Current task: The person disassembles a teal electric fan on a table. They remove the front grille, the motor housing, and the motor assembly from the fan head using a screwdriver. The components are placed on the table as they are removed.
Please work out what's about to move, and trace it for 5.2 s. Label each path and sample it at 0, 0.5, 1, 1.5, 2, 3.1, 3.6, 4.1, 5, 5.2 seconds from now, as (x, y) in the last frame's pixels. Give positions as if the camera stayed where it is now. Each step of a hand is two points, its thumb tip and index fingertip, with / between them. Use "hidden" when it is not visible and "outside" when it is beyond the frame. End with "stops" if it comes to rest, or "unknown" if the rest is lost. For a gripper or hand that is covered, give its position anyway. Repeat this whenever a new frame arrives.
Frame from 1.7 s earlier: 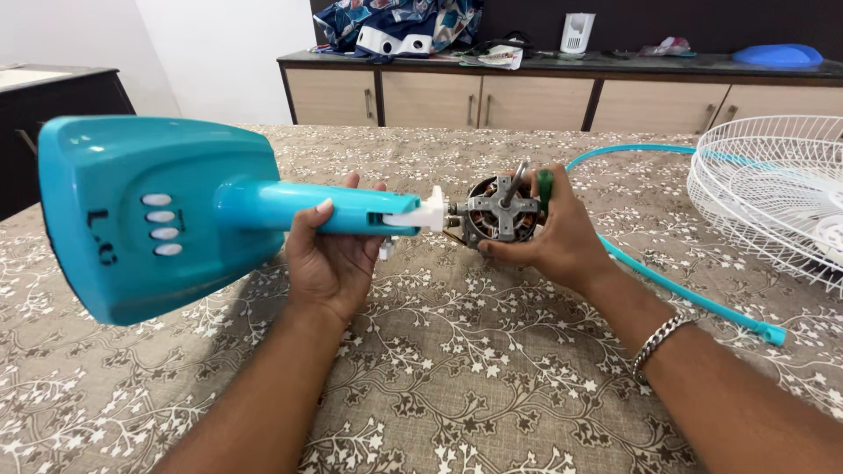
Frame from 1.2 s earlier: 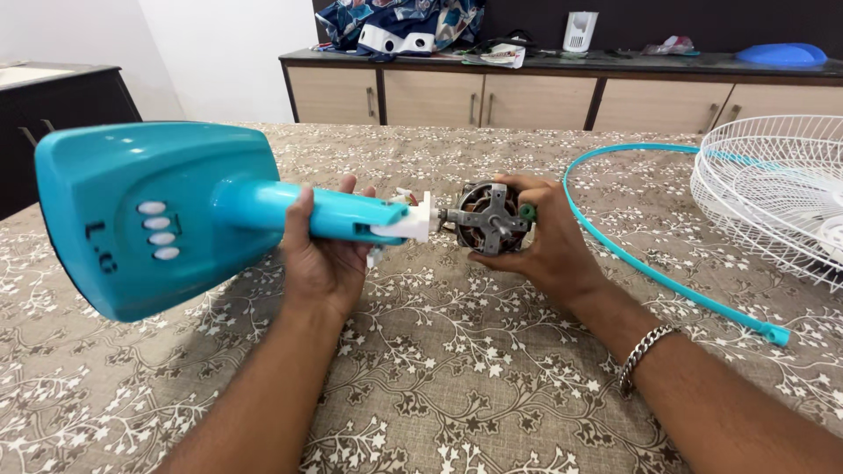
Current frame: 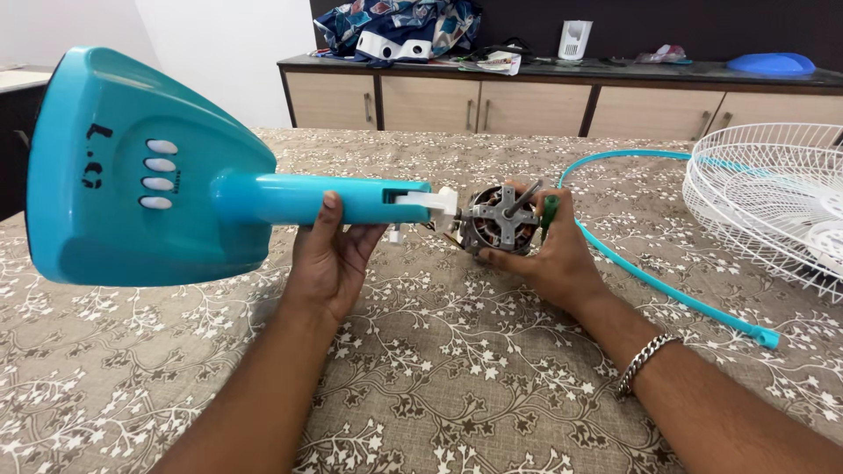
teal fan stand with base: (208, 195) (216, 203) (246, 214) (265, 213) (259, 213) (280, 191) (272, 168) (258, 188) (281, 231) (285, 228)
metal fan motor: (502, 219) (507, 218) (517, 216) (522, 222) (521, 223) (540, 220) (534, 200) (515, 219) (527, 314) (527, 314)
green screwdriver: (548, 213) (550, 209) (551, 208) (551, 210) (555, 209) (636, 181) (593, 218) (563, 184) (536, 184) (454, 202)
white plastic wing knob: (395, 234) (398, 248) hidden hidden hidden hidden (465, 211) (452, 207) (441, 205) hidden
left hand: (329, 195)/(344, 188) (337, 202)/(354, 190) (360, 222)/(369, 199) (369, 229)/(376, 210) (366, 217)/(370, 213) (412, 239)/(372, 169) (401, 168)/(391, 162) (370, 163)/(382, 170) (383, 207)/(386, 206) (387, 207)/(389, 208)
right hand: (483, 258)/(531, 209) (484, 255)/(528, 197) (502, 260)/(538, 193) (506, 265)/(540, 196) (505, 264)/(540, 200) (631, 148)/(612, 169) (563, 222)/(560, 198) (538, 179)/(542, 158) (493, 202)/(540, 225) (424, 220)/(470, 210)

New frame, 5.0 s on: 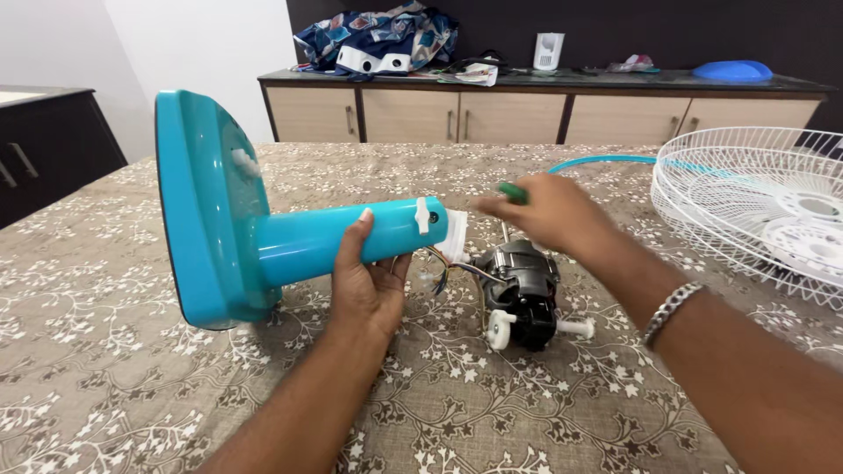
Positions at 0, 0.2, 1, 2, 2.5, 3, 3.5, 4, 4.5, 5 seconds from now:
green screwdriver: (514, 194) (435, 213) (441, 211) (407, 233) (421, 229) (426, 220) (428, 212) (415, 192) (422, 193) (468, 156)
white plastic wing knob: (423, 216) hidden hidden (414, 224) (411, 226) (414, 213) (411, 222) (408, 231) (406, 225) (437, 167)
right hand: (473, 212)/(520, 233) (406, 232)/(451, 220) (406, 224)/(446, 228) (401, 248)/(424, 217) (432, 231)/(407, 212) (410, 236)/(431, 207) (399, 229)/(446, 237) (406, 213)/(417, 195) (401, 208)/(422, 190) (434, 188)/(445, 168)

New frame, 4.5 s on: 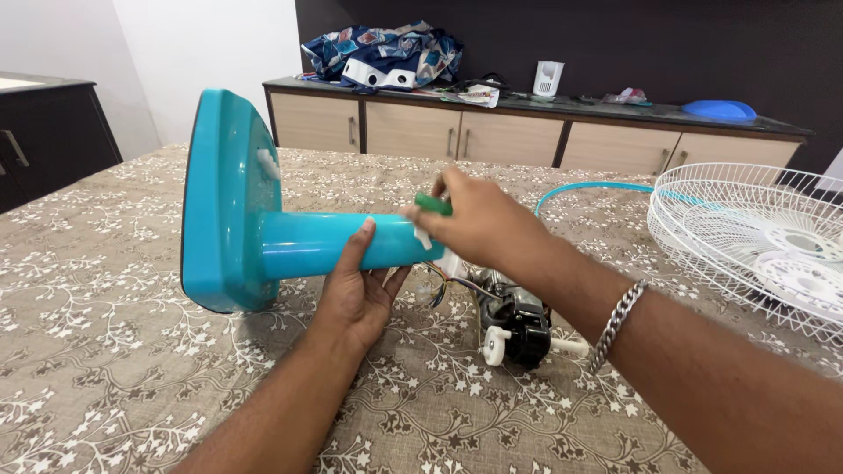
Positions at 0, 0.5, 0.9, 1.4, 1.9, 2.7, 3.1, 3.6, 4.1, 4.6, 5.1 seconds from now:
teal fan stand with base: (266, 240) (264, 239) (266, 240) (262, 239) (266, 252) (268, 264) (274, 254) (277, 253) (271, 259) (264, 257) (266, 254)
green screwdriver: (433, 205) (481, 173) (669, 270) (676, 225) (517, 190) (494, 210) (492, 206) (496, 209) (474, 196) (461, 202) (463, 213)
white plastic wing knob: (423, 236) (460, 182) (659, 281) (701, 318) stops
small metal screw: hidden (432, 233) (428, 234) (428, 234) (438, 231) (442, 233) (445, 232) (446, 231) (449, 233) (444, 240) (444, 239)
left hand: (369, 226)/(370, 224) (369, 226)/(368, 225) (366, 228)/(374, 226) (396, 239)/(392, 236) (417, 238)/(406, 229) (422, 240)/(411, 226) (426, 240)/(417, 228) (427, 240)/(421, 229) (409, 235)/(413, 227) (405, 241)/(409, 234) (405, 241)/(408, 234)
right hand: (412, 219)/(433, 203) (447, 201)/(457, 183) (638, 296)/(649, 270) (649, 223)/(649, 224) (507, 183)/(489, 193) (470, 210)/(478, 209) (468, 211)/(475, 207) (468, 217)/(474, 211) (454, 206)/(466, 169) (458, 210)/(446, 172) (454, 218)/(447, 197)

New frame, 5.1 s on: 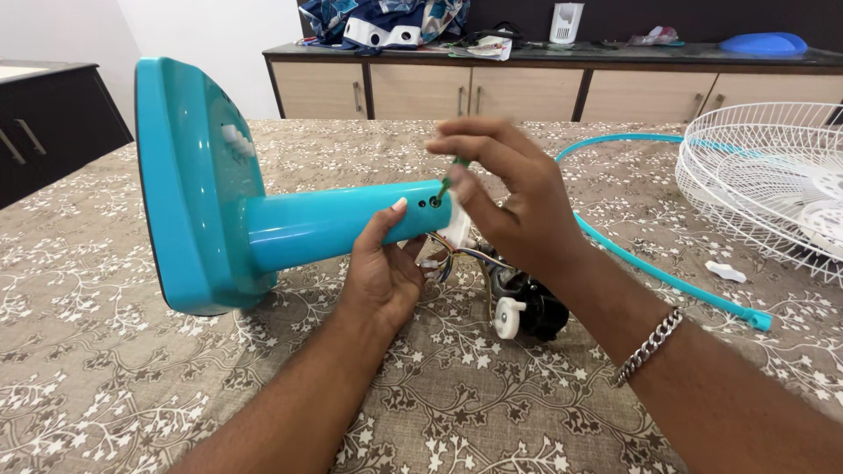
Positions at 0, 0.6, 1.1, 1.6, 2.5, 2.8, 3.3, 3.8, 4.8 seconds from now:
green screwdriver: (454, 171) (447, 175) (455, 167) (460, 171) (470, 168) (478, 168) (479, 171) (477, 167) (484, 155)
small metal screw: (435, 201) (437, 201) (440, 200) (442, 201) (448, 197) stops
left hand: (399, 207)/(404, 200) (401, 209)/(407, 198) (402, 207)/(412, 200) (401, 208)/(415, 201) (410, 212)/(422, 199) (409, 210)/(423, 201) (412, 211)/(426, 198) (411, 210)/(405, 178) (410, 211)/(413, 199)
right hand: (445, 178)/(435, 154) (435, 189)/(425, 160) (446, 180)/(446, 149) (461, 178)/(455, 149) (460, 178)/(455, 144) (471, 169)/(464, 137) (461, 176)/(451, 132) (455, 175)/(451, 125) (481, 148)/(482, 103)

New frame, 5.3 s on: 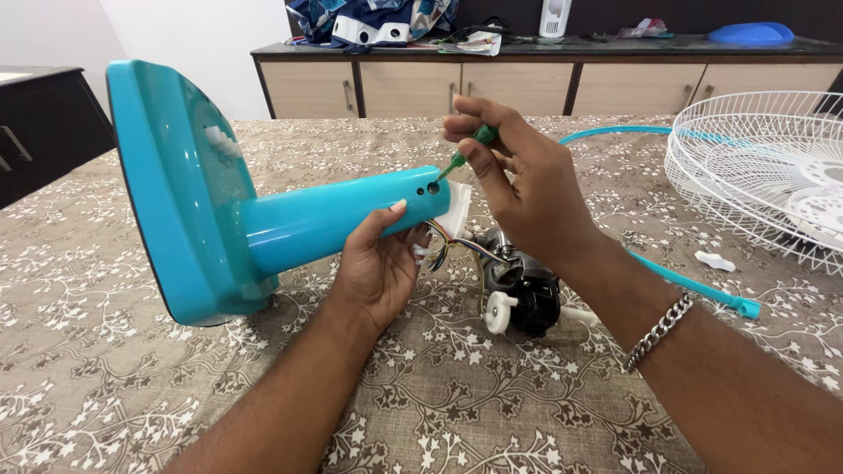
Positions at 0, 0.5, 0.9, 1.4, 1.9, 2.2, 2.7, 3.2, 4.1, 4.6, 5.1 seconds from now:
teal fan stand with base: (250, 233) (254, 228) (254, 231) (245, 236) (232, 234) (227, 232) (228, 239) (228, 241) (225, 238) (229, 237) (241, 236)
green screwdriver: (468, 150) (473, 144) (525, 158) (475, 169) (470, 182) (464, 184) (456, 172) (454, 172) (458, 169) (453, 164) (450, 163)
left hand: (398, 204)/(403, 195) (416, 204)/(411, 198) (422, 207)/(415, 200) (401, 200)/(405, 208) (393, 202)/(394, 211) (394, 204)/(398, 205) (402, 205)/(402, 209) (404, 204)/(406, 208) (401, 205)/(407, 206) (404, 203)/(409, 203) (411, 201)/(406, 207)
right hand: (465, 147)/(461, 104) (472, 134)/(475, 102) (548, 98)/(524, 93) (450, 173)/(451, 187) (425, 205)/(437, 189) (423, 200)/(429, 187) (429, 193)/(440, 187) (434, 188)/(445, 184) (426, 198)/(441, 182) (424, 195)/(441, 181) (429, 192)/(448, 170)

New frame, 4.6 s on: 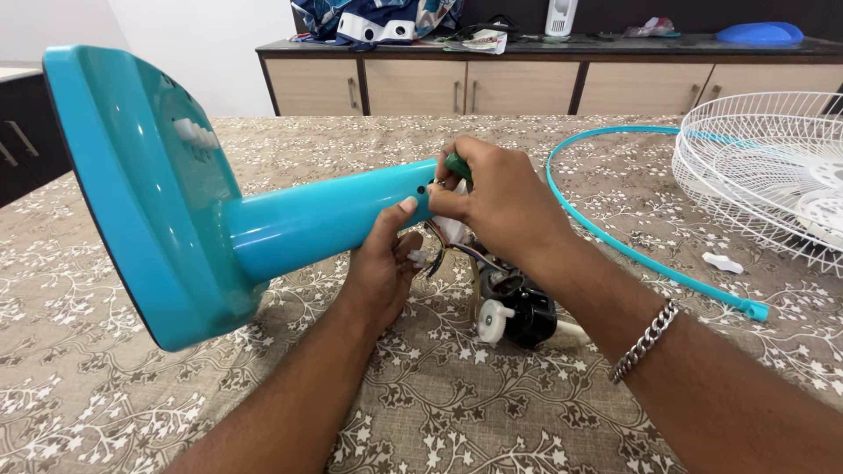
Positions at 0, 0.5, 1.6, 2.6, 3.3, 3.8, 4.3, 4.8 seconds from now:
teal fan stand with base: (234, 237) (246, 236) (271, 213) stops
green screwdriver: (458, 166) (455, 165) (455, 189) (437, 212) (439, 215) (443, 208) stops
small metal screw: (435, 183) (441, 176) (417, 188) (407, 209) hidden hidden (411, 202) (411, 200)
left hand: (408, 205)/(413, 205) (416, 202)/(410, 208) (403, 259)/(421, 261) (395, 194)/(367, 156) (404, 208)/(387, 174) (397, 194)/(385, 177) (393, 194)/(387, 169) (391, 198)/(369, 161)
right hand: (429, 197)/(446, 183) (434, 194)/(454, 172) (425, 193)/(435, 187) (405, 225)/(414, 209) (407, 224)/(420, 224) (410, 218)/(419, 207) (412, 215)/(420, 209) (414, 211)/(419, 205)

